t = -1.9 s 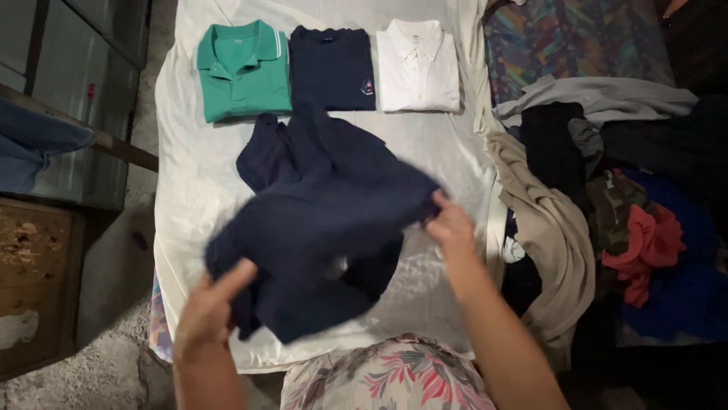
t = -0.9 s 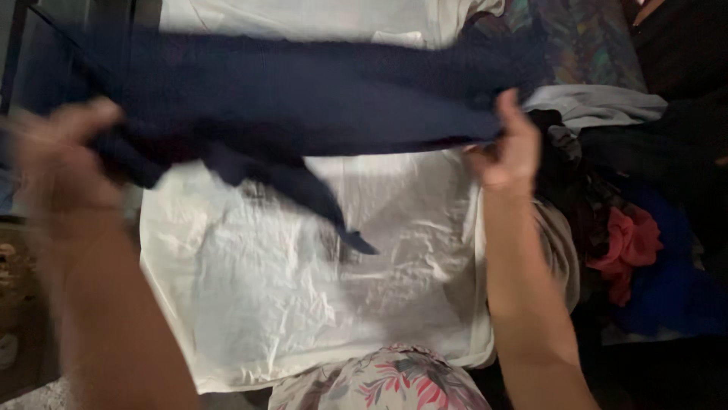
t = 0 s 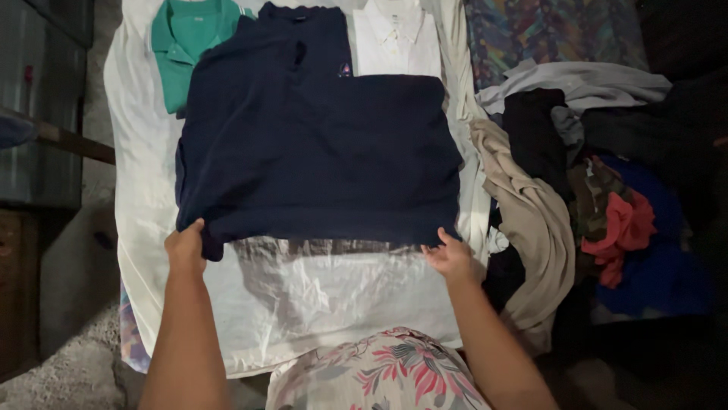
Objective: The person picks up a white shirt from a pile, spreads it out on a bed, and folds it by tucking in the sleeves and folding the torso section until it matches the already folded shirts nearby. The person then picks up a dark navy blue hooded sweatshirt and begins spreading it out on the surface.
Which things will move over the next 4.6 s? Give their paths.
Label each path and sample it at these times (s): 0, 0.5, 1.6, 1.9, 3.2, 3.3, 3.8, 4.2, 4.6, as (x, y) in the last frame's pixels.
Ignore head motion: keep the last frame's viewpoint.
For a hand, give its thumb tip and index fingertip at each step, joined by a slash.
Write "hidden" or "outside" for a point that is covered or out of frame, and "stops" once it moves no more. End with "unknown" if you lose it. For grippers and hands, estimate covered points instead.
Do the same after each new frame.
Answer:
dark navy long-sleeved sweatshirt: (318, 154) (321, 166) (330, 162) (333, 161) (331, 155) (333, 159) (337, 158) (344, 161) (335, 163)
left hand: (204, 222)/(199, 223) (223, 245)/(218, 249) (279, 243)/(275, 229) (265, 237)/(263, 225) (288, 250)/(294, 233) (295, 254)/(301, 228) (302, 261)/(299, 242) (323, 245)/(318, 249) (309, 254)/(324, 260)
right hand: (440, 228)/(435, 228) (427, 260)/(424, 259) (309, 214)/(311, 222) (324, 204)/(325, 210) (319, 246)/(317, 240) (322, 237)/(319, 245) (360, 247)/(356, 252) (343, 295)/(349, 268) (347, 286)/(339, 272)

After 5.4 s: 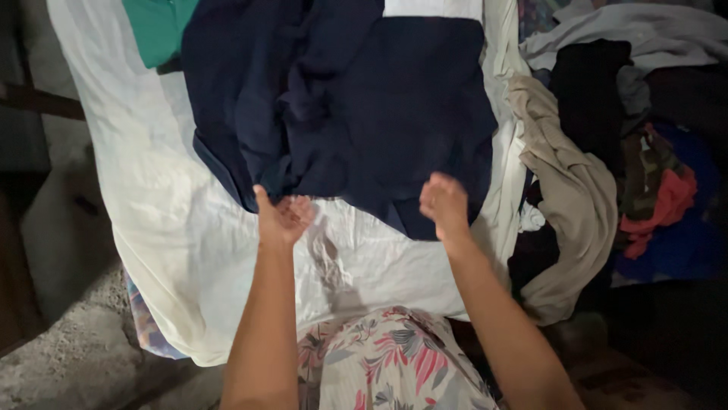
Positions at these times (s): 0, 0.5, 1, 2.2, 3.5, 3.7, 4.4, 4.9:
dark navy long-sleeved sweatshirt: (341, 114) (331, 117) (322, 126) (330, 146) (329, 133) (331, 130) (338, 133) (311, 130)
left hand: (257, 189)/(293, 197) (177, 211)/(177, 206) (207, 235)/(220, 227) (209, 246)/(184, 254) (194, 147)/(187, 142) (176, 143)/(166, 138) (231, 151)/(220, 160) (131, 118)/(129, 119)
right hand: (431, 184)/(431, 179) (432, 221)/(430, 236) (456, 219)/(448, 219) (460, 241)/(470, 251) (376, 155)/(379, 147) stops

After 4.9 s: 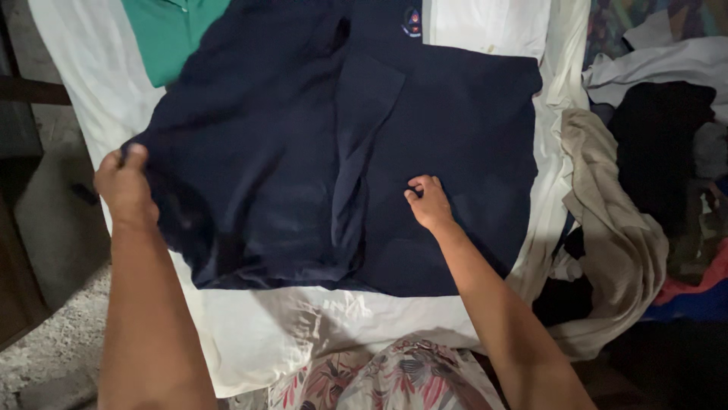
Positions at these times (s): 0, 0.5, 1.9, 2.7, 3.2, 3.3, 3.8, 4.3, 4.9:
dark navy long-sleeved sweatshirt: (341, 165) (344, 170) (346, 158) (361, 161) (347, 160) (351, 159) (352, 161) (343, 164) (348, 172)
left hand: (138, 149)/(135, 147) (171, 198)/(145, 206) (255, 261)/(226, 280) (331, 286)/(314, 262) (350, 219)/(334, 202) (354, 220)/(346, 202) (345, 314)/(346, 313) (262, 297)/(253, 309) (266, 300)/(265, 310)
right hand: (408, 192)/(412, 183) (410, 194)/(415, 185) (477, 275)/(494, 282) (489, 288)/(499, 300) (480, 273)/(476, 282) (481, 272)/(477, 278) (486, 263)/(483, 261) (502, 276)/(505, 277) (497, 283)/(494, 287)

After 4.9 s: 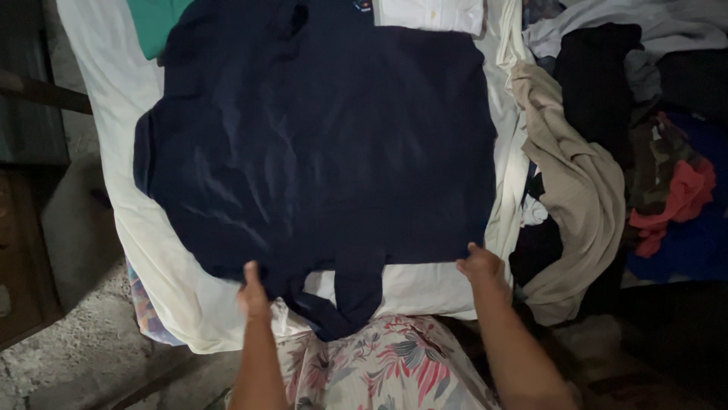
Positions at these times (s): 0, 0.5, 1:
dark navy long-sleeved sweatshirt: (321, 146) (317, 127) (316, 121)
left hand: (251, 267)/(252, 281) (220, 223)/(233, 219) (220, 186)/(234, 186)
right hand: (471, 242)/(470, 248) (485, 202)/(480, 202) (485, 160)/(477, 157)

